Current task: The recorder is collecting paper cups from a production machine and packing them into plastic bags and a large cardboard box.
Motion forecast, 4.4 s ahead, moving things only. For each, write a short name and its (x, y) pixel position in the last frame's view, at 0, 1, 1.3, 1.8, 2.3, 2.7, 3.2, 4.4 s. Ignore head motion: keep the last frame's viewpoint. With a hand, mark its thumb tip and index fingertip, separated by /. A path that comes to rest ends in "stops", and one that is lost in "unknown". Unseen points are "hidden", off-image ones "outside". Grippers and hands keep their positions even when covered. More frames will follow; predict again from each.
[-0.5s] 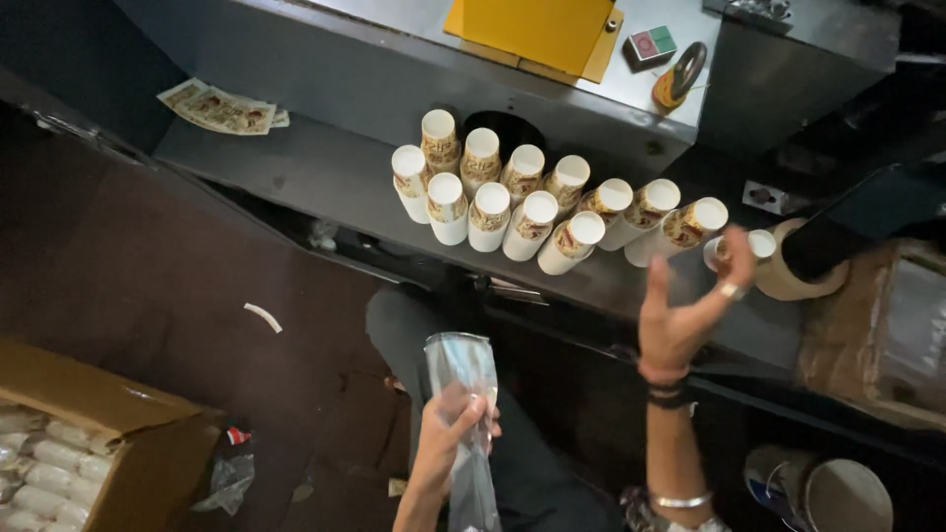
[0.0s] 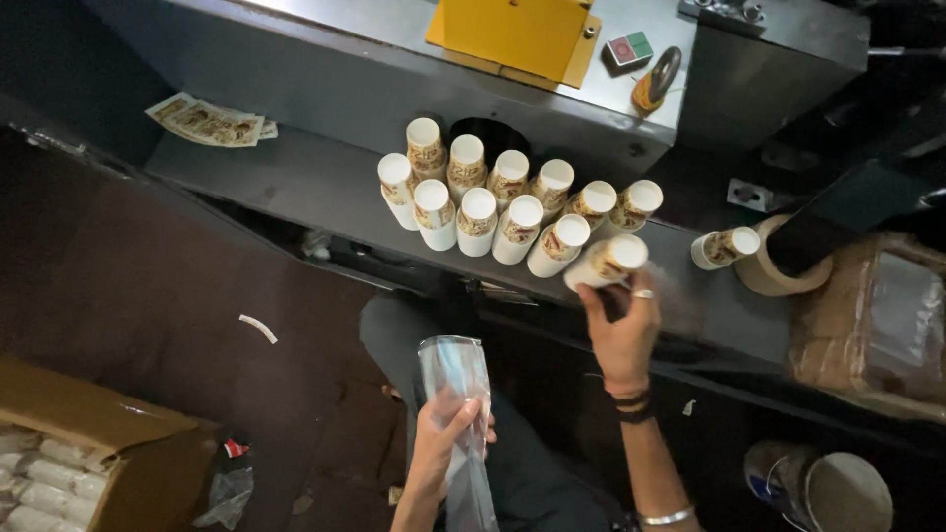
stack of printed paper cups: (606, 262) (588, 246) (591, 243) (608, 245) stops
bunch of clear plastic bags: (458, 409) (400, 258) (416, 256) (455, 280) (481, 427) (480, 442) (421, 410) (532, 277)
clear plastic sleeve bag: hidden hidden hidden hidden hidden (516, 398) (443, 444) (605, 351)
left hand: (475, 400)/(479, 394) (440, 243)/(388, 209) (449, 244)/(403, 221) (482, 275)/(466, 252) (495, 435)/(497, 398) (515, 469)/(504, 417) (458, 411)/(474, 401) (588, 262)/(589, 260)
right hand: (578, 288)/(614, 263) (567, 278)/(600, 249) (565, 285)/(607, 250) (573, 304)/(609, 273) (502, 399)/(494, 387) (553, 366)/(545, 364) (491, 387)/(475, 375) (639, 239)/(646, 222)

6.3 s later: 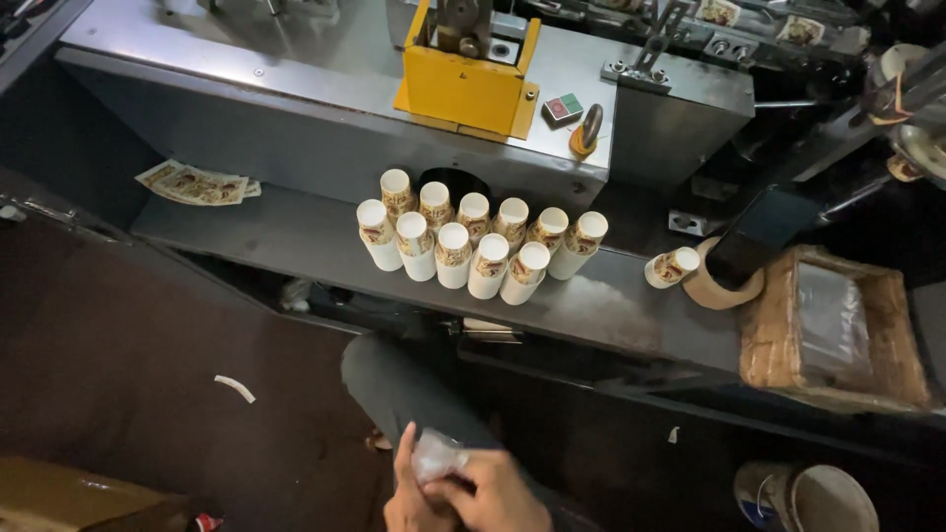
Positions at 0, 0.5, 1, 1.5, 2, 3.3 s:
bunch of clear plastic bags: (436, 461) (437, 474) (395, 459) (478, 526) (456, 309) hidden
clear plastic sleeve bag: hidden (471, 484) (388, 498) (505, 497) (520, 342) hidden
right hand: (429, 491)/(427, 469) (480, 435)/(481, 459) (460, 433)/(446, 433) (487, 522)/(482, 523) (547, 271)/(547, 262) (449, 445)/(447, 439)

